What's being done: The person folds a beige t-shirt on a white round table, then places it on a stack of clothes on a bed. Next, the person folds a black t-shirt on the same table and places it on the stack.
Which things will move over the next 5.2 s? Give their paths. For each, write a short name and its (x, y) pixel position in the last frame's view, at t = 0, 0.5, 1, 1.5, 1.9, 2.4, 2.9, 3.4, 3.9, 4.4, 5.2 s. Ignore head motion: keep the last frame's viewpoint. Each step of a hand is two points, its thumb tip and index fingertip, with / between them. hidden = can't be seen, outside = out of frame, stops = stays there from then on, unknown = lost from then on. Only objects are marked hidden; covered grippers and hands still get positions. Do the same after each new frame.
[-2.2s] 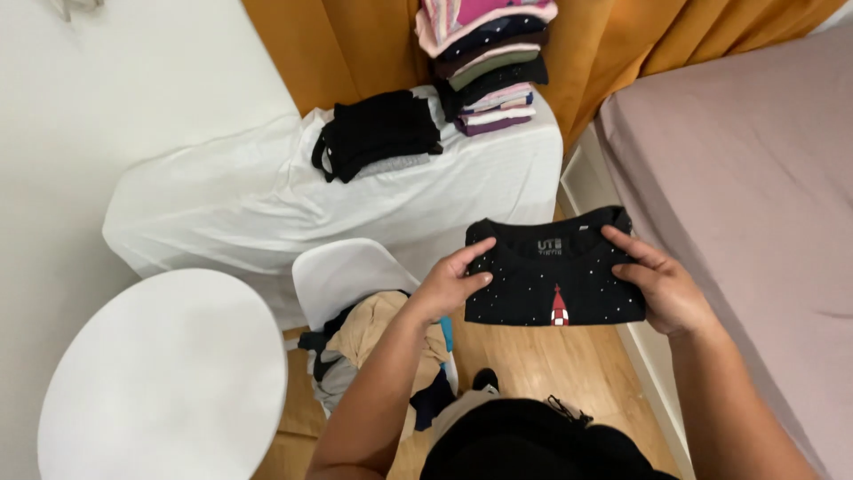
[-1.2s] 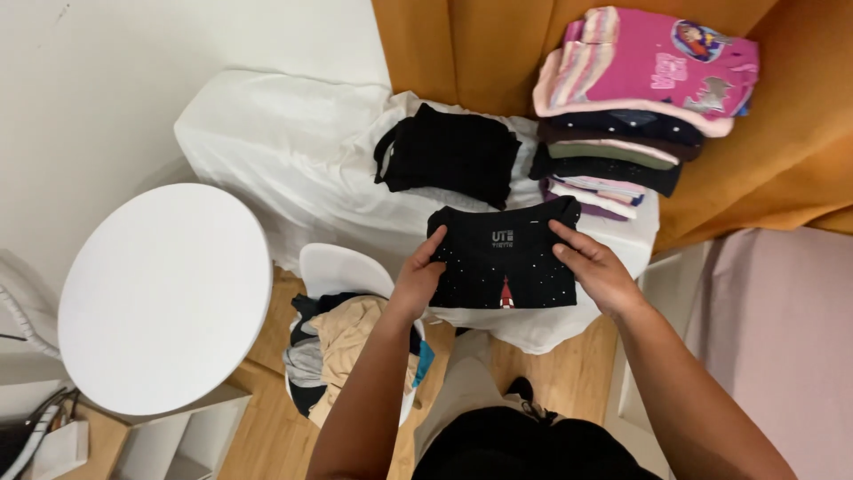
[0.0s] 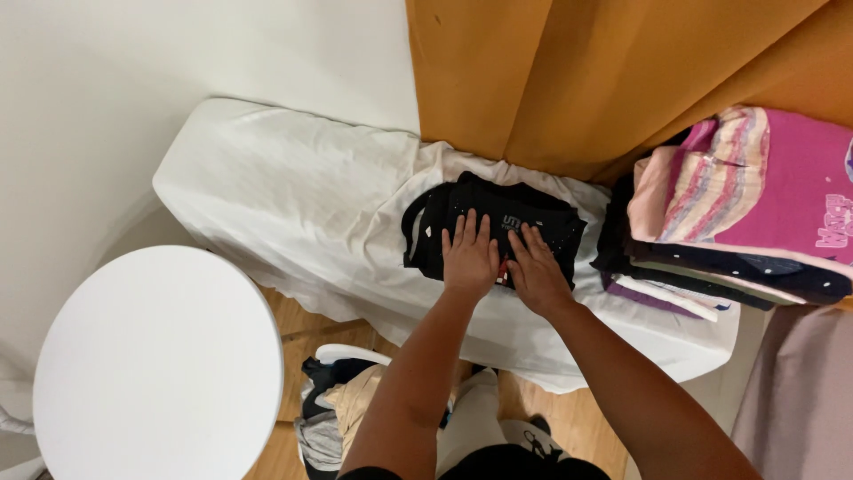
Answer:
beige long-sleeved t-shirt: (357, 403) (357, 403) (357, 403) (357, 403) (357, 403) (357, 403) (378, 427) (362, 452) outside outside outside
left hand: (493, 241)/(484, 215) (508, 337)/(506, 301) outside/(501, 477) outside outside outside (374, 479)/(372, 457) outside/(368, 478) outside outside outside
right hand: (510, 263)/(513, 233) (521, 346)/(522, 311) outside outside outside outside outside/(386, 465) outside outside outside outside

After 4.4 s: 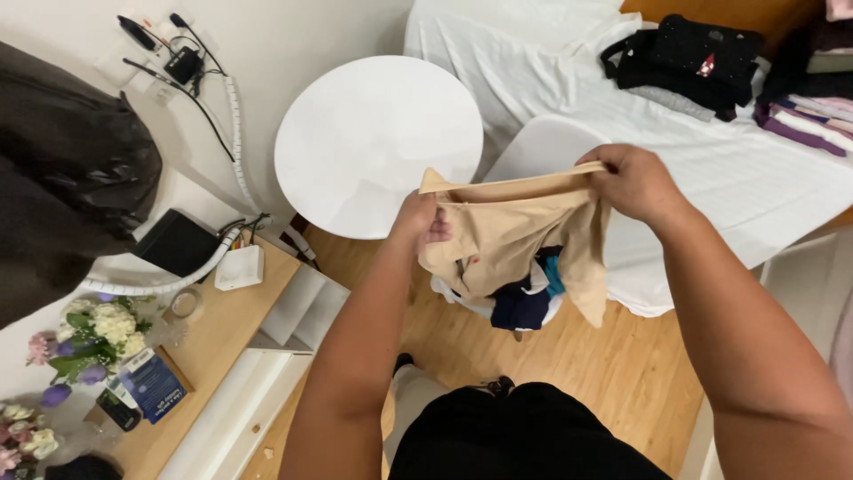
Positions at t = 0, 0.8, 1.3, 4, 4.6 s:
beige long-sleeved t-shirt: (517, 237) (413, 154) (451, 130) outside (386, 107)
left hand: (432, 186)/(442, 197) (280, 42)/(290, 28) (348, 92)/(350, 71) outside (346, 170)/(344, 168)
right hand: (593, 178)/(580, 172) (457, 99)/(472, 57) outside unknown

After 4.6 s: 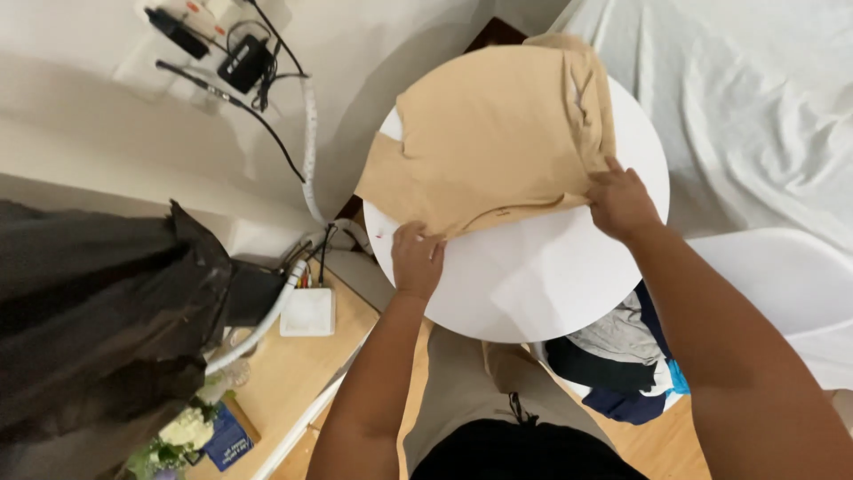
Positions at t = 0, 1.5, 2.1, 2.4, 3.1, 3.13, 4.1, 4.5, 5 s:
beige long-sleeved t-shirt: (496, 136) (498, 172) (501, 190) (498, 194) (487, 194) (486, 195) (499, 180) (497, 180) (486, 193)
left hand: (442, 241)/(438, 236) (475, 296)/(474, 291) (353, 238)/(349, 216) (347, 239)/(345, 218) (367, 261)/(367, 269) (373, 261)/(375, 268) (491, 244)/(487, 238) (441, 254)/(432, 243) (407, 247)/(379, 246)
right hand: (596, 202)/(589, 197) (580, 270)/(571, 255) (394, 296)/(391, 274) (391, 302)/(387, 277) (332, 331)/(351, 311) (327, 330)/(349, 308) (592, 305)/(585, 290) (478, 291)/(468, 305) (438, 306)/(436, 315)

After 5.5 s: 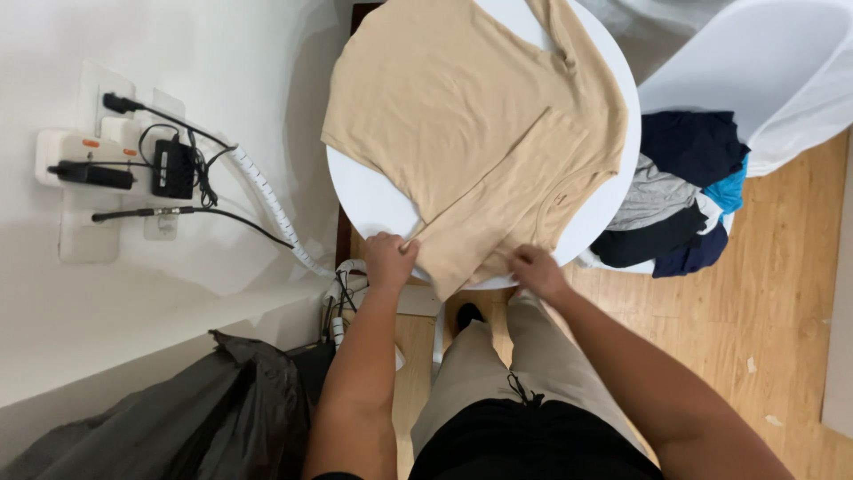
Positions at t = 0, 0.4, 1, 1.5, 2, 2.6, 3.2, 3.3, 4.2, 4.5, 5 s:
beige long-sleeved t-shirt: (473, 133) (486, 105) (494, 93) (494, 90) (496, 88) (487, 84) (498, 88) (500, 86) (537, 61) (541, 55) (549, 56)
left hand: (416, 242)/(403, 250) (478, 219)/(471, 202) (507, 208)/(467, 185) (533, 170)/(513, 154) (644, 23)/(629, 13) (689, 28)/(683, 34) (635, 49)/(628, 49) (634, 41)/(625, 40) outside outside outside
right hand: (513, 259)/(512, 262) (585, 131)/(575, 119) (614, 133)/(602, 120) (618, 136)/(614, 137) (628, 139)/(618, 120) (739, 25)/(672, 49) outside outside outside outside outside

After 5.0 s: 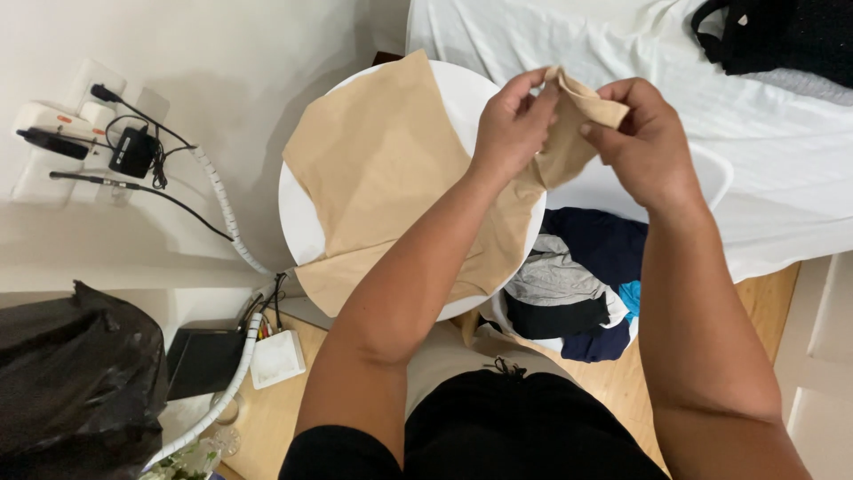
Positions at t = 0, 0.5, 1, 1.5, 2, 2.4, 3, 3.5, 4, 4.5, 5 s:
beige long-sleeved t-shirt: (393, 187) (369, 190) (377, 193) (387, 195) (376, 191) (384, 183) (393, 172) (389, 162) (399, 165) (403, 175) (404, 177)
left hand: (557, 95)/(553, 75) (484, 104)/(485, 64) (309, 181)/(304, 155) (346, 274)/(347, 265) (302, 266)/(300, 254) (315, 271)/(310, 258) (509, 185)/(500, 176) (518, 167)/(499, 174) (503, 169)/(498, 174) (515, 177)/(511, 174) (420, 252)/(408, 232)
right hand: (583, 127)/(595, 108) (523, 215)/(508, 221) (488, 248)/(505, 218) (499, 233)/(495, 218) (512, 223)/(515, 220) (519, 234)/(524, 230) (523, 222)/(538, 212) (548, 222)/(543, 223) (546, 217)/(540, 229) (553, 229)/(557, 228) (503, 229)/(501, 208)

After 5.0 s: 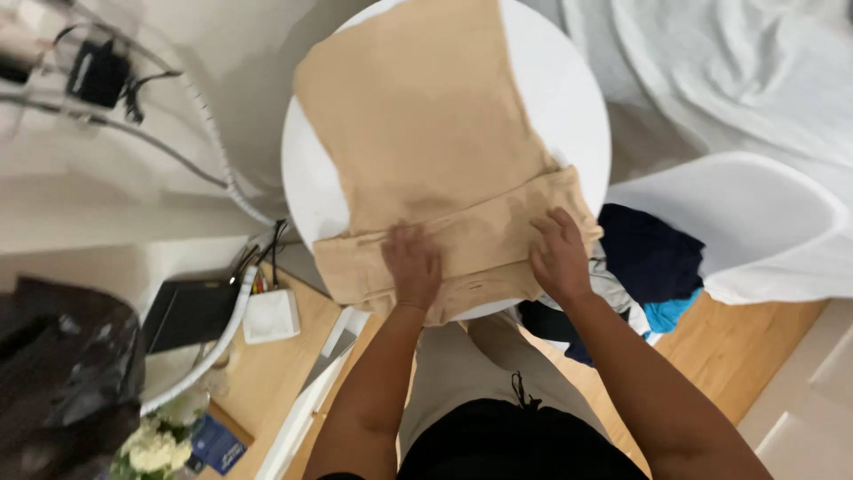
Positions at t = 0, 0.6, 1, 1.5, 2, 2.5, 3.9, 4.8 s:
beige long-sleeved t-shirt: (433, 160) (436, 159) (447, 163) (443, 150) (422, 145) (405, 150) (405, 207) (414, 170)
left hand: (438, 250)/(428, 226) (419, 261)/(391, 233) (385, 261)/(384, 251) (356, 191)/(367, 166) (323, 209)/(341, 177) (370, 238)/(384, 219) (410, 336)/(409, 331) (428, 247)/(421, 251)
right hand: (541, 242)/(543, 218) (520, 214)/(533, 170) (492, 261)/(496, 231) (446, 258)/(471, 225) (478, 220)/(499, 174) (502, 225)/(512, 201) (481, 346)/(494, 343) (490, 253)/(501, 256)

